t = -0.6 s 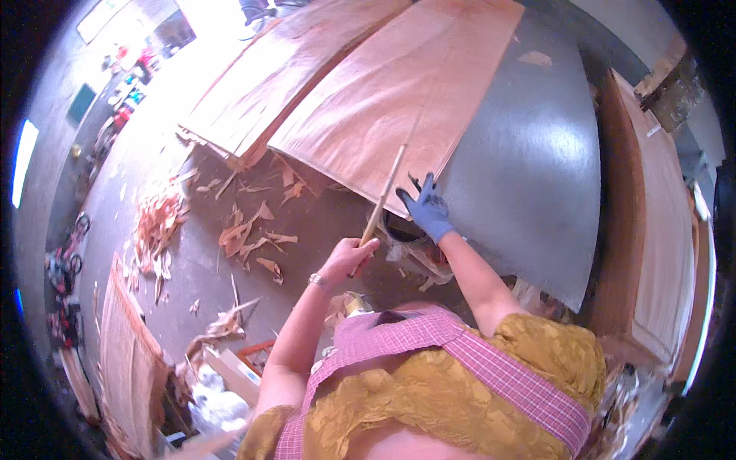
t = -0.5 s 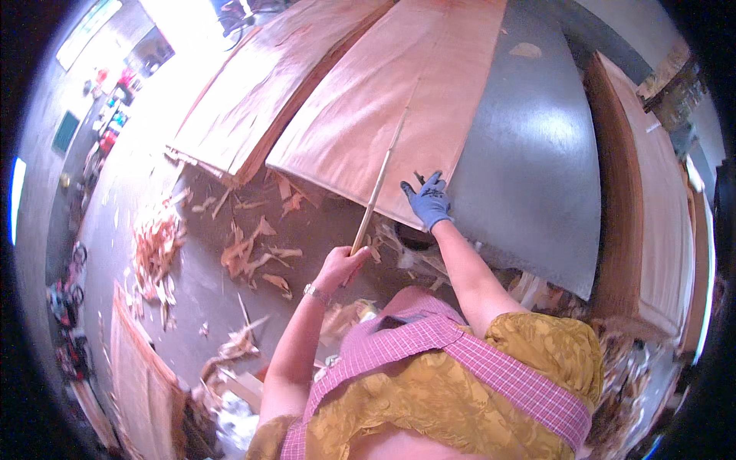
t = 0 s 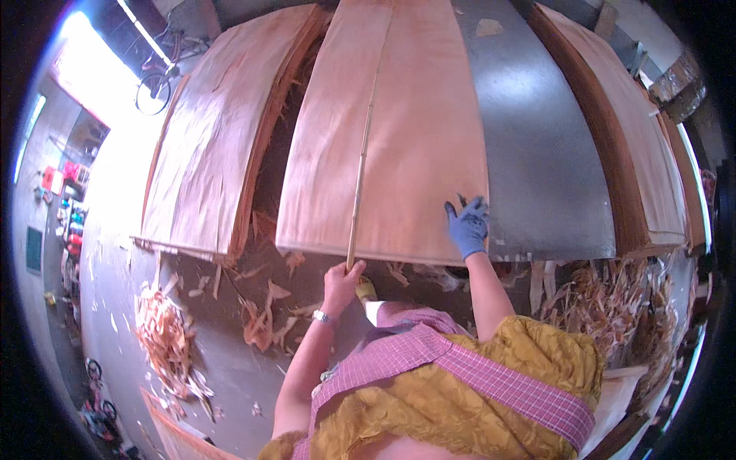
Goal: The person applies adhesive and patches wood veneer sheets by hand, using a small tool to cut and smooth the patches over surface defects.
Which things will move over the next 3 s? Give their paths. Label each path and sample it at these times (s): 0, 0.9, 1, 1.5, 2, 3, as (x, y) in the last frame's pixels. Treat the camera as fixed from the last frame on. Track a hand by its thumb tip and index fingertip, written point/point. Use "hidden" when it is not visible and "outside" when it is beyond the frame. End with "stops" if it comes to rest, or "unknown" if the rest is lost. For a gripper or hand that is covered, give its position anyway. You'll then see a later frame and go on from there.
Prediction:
long thin bamboo stick: (365, 144) hidden hidden hidden hidden (586, 252)
large wood veneer sheet: (385, 127) (326, 106) (316, 107) (311, 105) (386, 111) (493, 99)
small dark knife: (462, 201) (260, 149) (251, 154) (319, 232) (531, 238) hidden
left hand: (362, 264)/(356, 279) (314, 249)/(316, 244) (309, 242)/(315, 245) (304, 247)/(307, 254) (265, 272)/(296, 263) (419, 214)/(424, 221)
right hand: (451, 207)/(478, 197) (255, 160)/(264, 144) (246, 164)/(255, 146) (303, 230)/(317, 230) (507, 250)/(510, 235) (582, 260)/(588, 258)

